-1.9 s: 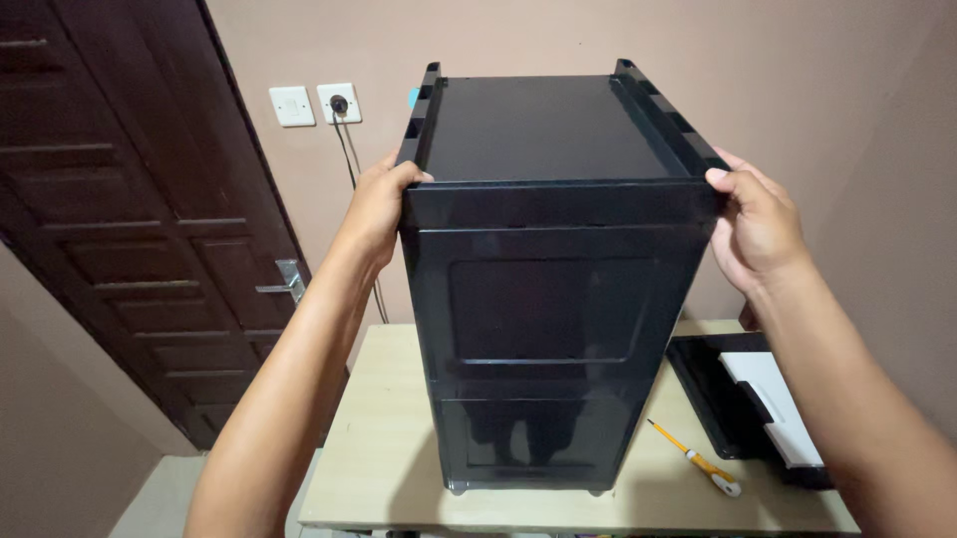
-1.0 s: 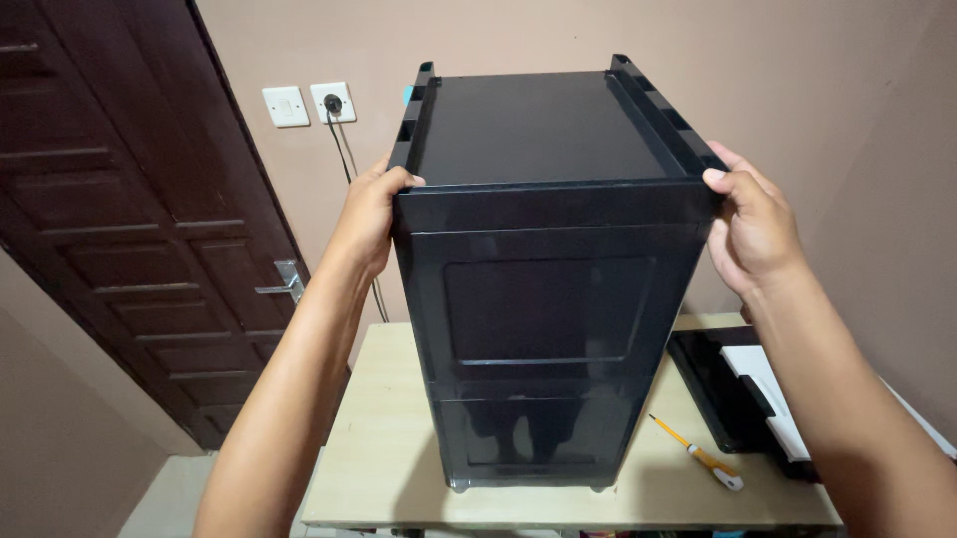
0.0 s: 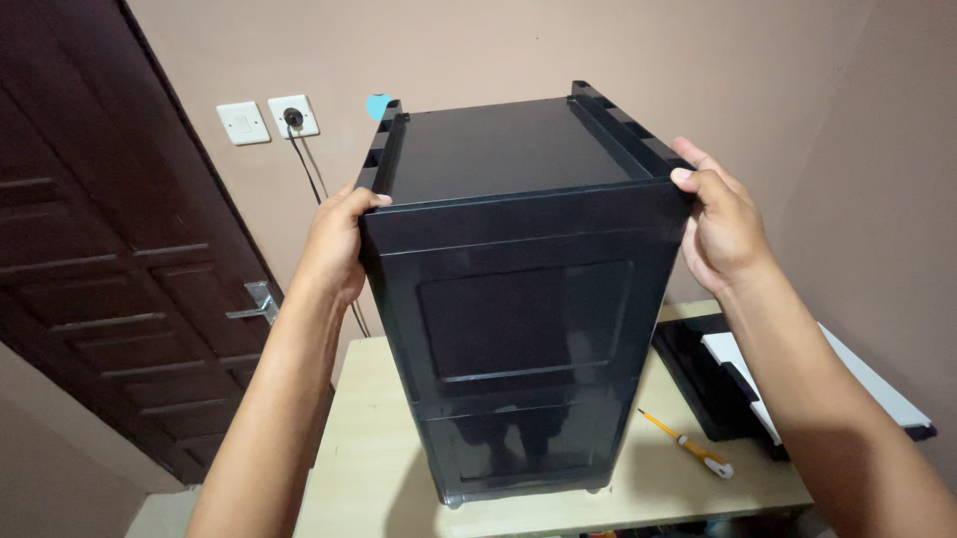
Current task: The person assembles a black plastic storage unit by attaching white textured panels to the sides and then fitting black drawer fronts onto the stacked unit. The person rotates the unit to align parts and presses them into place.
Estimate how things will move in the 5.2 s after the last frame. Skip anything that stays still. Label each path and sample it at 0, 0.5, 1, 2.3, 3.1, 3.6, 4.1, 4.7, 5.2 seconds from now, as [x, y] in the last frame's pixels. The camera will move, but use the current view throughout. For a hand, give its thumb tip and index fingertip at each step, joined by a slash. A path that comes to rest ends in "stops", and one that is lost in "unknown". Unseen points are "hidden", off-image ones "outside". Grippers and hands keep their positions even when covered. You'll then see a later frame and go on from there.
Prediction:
black plastic storage cabinet: [520, 299] [518, 289] [518, 284] [523, 301] [530, 303] [500, 306] [497, 303] [503, 297] [514, 290]
left hand: [377, 201]/[388, 194] [372, 220]/[352, 173] [316, 240]/[369, 203] [419, 250]/[381, 194] [478, 335]/[367, 294] [540, 400]/[445, 413] [524, 393]/[435, 410] [427, 361]/[381, 337] [384, 311]/[393, 294]
right hand: [682, 175]/[669, 143] [672, 192]/[679, 139] [696, 188]/[695, 170] [667, 227]/[689, 166] [713, 214]/[697, 160] [619, 212]/[598, 217] [609, 208]/[581, 224] [665, 238]/[630, 245] [680, 295]/[660, 285]

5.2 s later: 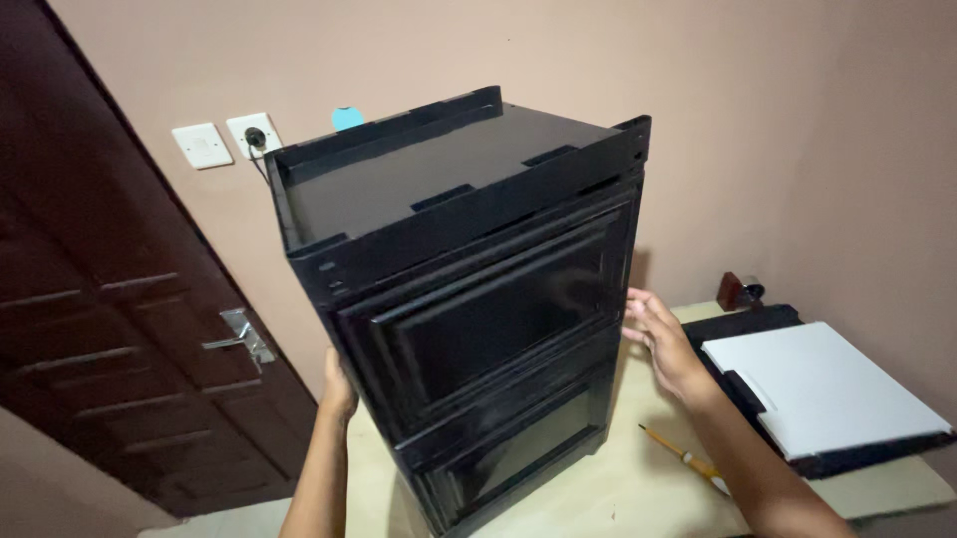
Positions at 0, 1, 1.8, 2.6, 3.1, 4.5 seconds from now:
black plastic storage cabinet: [471, 306] [453, 307] [455, 303] [455, 304] [458, 305] [462, 289]
left hand: [337, 335]/[350, 314] [231, 275]/[221, 229] [315, 257]/[251, 230] [316, 260]/[253, 232] [319, 265]/[254, 237] [604, 224]/[590, 169]
right hand: [638, 305]/[619, 294] [647, 200]/[651, 166] [643, 191]/[622, 178] [641, 197]/[620, 183] [641, 200]/[620, 186] [647, 197]/[627, 187]

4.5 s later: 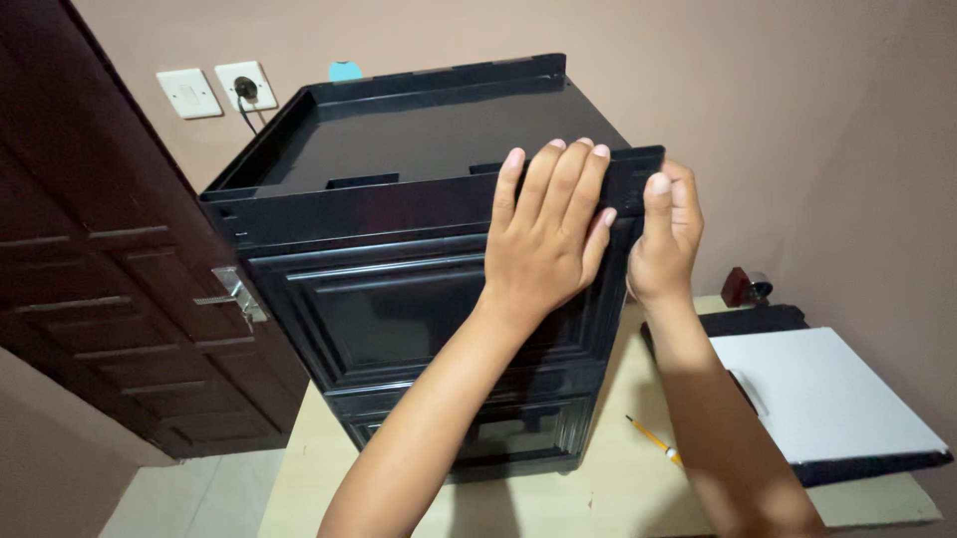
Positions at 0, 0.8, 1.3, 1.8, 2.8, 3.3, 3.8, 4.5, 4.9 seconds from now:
black plastic storage cabinet: [449, 269] [460, 279] [453, 281] [442, 279] [437, 282] [450, 279] [474, 273] [437, 282] [429, 276]
left hand: [609, 210]/[598, 145] [278, 223]/[190, 197] [258, 223]/[237, 191] [250, 203]/[238, 169] [603, 406]/[516, 387] [550, 427]/[480, 399] [411, 417]/[357, 362] [334, 375]/[327, 329] [333, 353]/[316, 311]
right hand: [663, 180]/[643, 166] [644, 192]/[660, 154] [646, 197]/[656, 167] [629, 210]/[652, 169] [598, 180]/[598, 161] [593, 233]/[600, 219] [597, 274]/[624, 274] [546, 341]/[576, 345] [529, 358]/[565, 351]

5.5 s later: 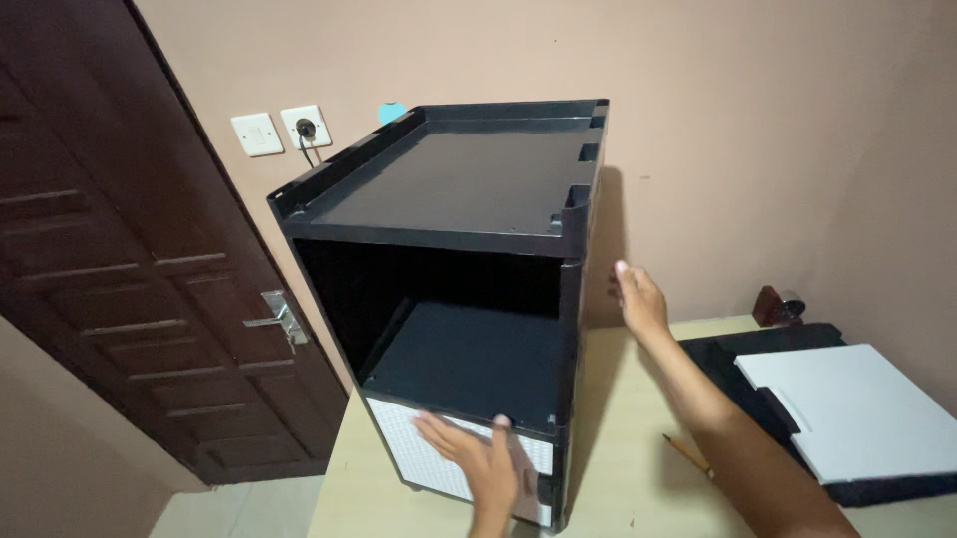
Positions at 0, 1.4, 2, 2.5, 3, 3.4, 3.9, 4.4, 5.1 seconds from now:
black plastic storage cabinet: [456, 306] [511, 302] [503, 301] [456, 317] [456, 316] [447, 316] [446, 318] [441, 319] [444, 308]
left hand: [502, 417]/[421, 416] [395, 381]/[419, 370] [330, 314]/[346, 289] [301, 217]/[321, 182] [321, 232]/[342, 202] [317, 234]/[337, 202] stops
right hand: [621, 267]/[615, 280] [688, 338]/[653, 325] [668, 306]/[677, 270] [442, 256]/[435, 170] [429, 256]/[434, 185] [427, 257]/[434, 188] [427, 258]/[435, 188] [342, 255]/[341, 180] [327, 246]/[330, 184]

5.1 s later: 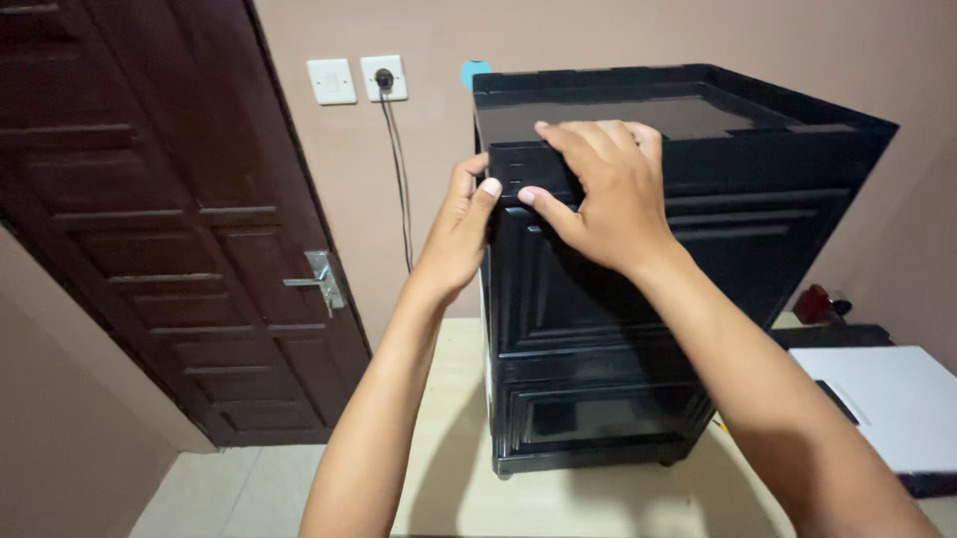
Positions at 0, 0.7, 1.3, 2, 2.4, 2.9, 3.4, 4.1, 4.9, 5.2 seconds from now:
black plastic storage cabinet: [640, 266] [638, 274] [638, 269] [634, 279] [611, 276] [615, 281] [600, 272] [579, 273] [603, 275] [603, 259]
left hand: [493, 182]/[501, 158] [520, 196]/[497, 161] [522, 191]/[499, 160] [472, 241]/[443, 222] [483, 225]/[502, 230] [474, 221]/[477, 216] [454, 252]/[448, 244] [473, 307]/[459, 298] [495, 324]/[461, 274] [490, 334]/[474, 275]
right hand: [525, 195]/[544, 128] [827, 181]/[842, 135] [840, 178]/[847, 122] [693, 347]/[776, 318] [674, 349]/[763, 317] [690, 337]/[772, 300] [721, 294]/[767, 256] [685, 247]/[676, 238] [721, 354]/[726, 317] [721, 347]/[734, 310]

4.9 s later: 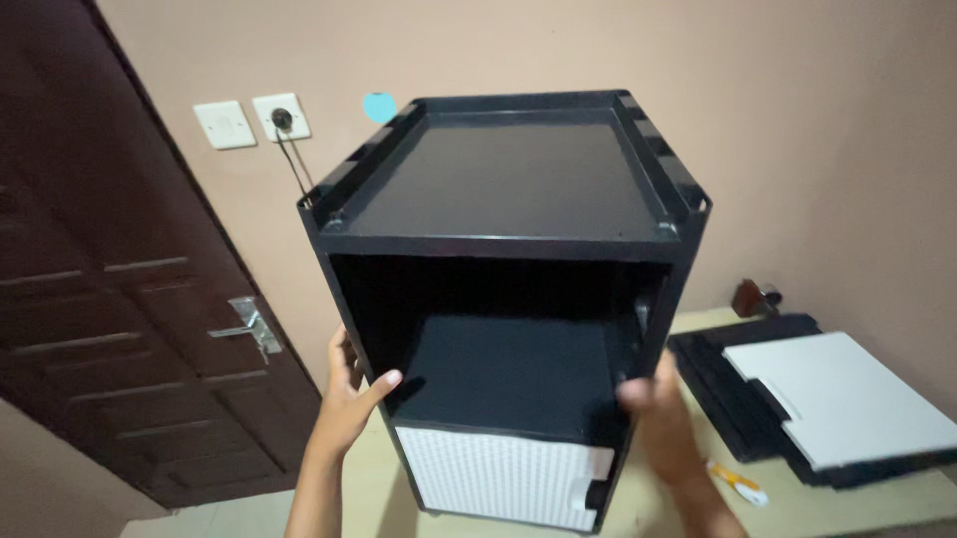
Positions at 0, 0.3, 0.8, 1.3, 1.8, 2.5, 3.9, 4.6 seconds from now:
black plastic storage cabinet: [505, 306] [502, 291] [528, 308] [541, 293] [520, 297] [532, 287] [512, 296] [510, 306]
yellow and white screwdriver: [727, 477] [727, 477] [727, 477] [727, 477] [727, 477] [727, 477] [689, 446] [621, 391]
left hand: [394, 373]/[357, 320] [394, 380]/[373, 318] [433, 429]/[384, 349] [555, 457]/[482, 391] [617, 432]/[571, 404] [618, 426]/[584, 402] outside/[666, 459] [597, 446]/[601, 380]
right hand: [627, 382]/[633, 339] [623, 378]/[633, 339] [650, 335]/[656, 293] [670, 289]/[668, 259] [655, 265]/[649, 248] [698, 416]/[715, 399] [683, 469]/[691, 438] [691, 243]/[693, 189]

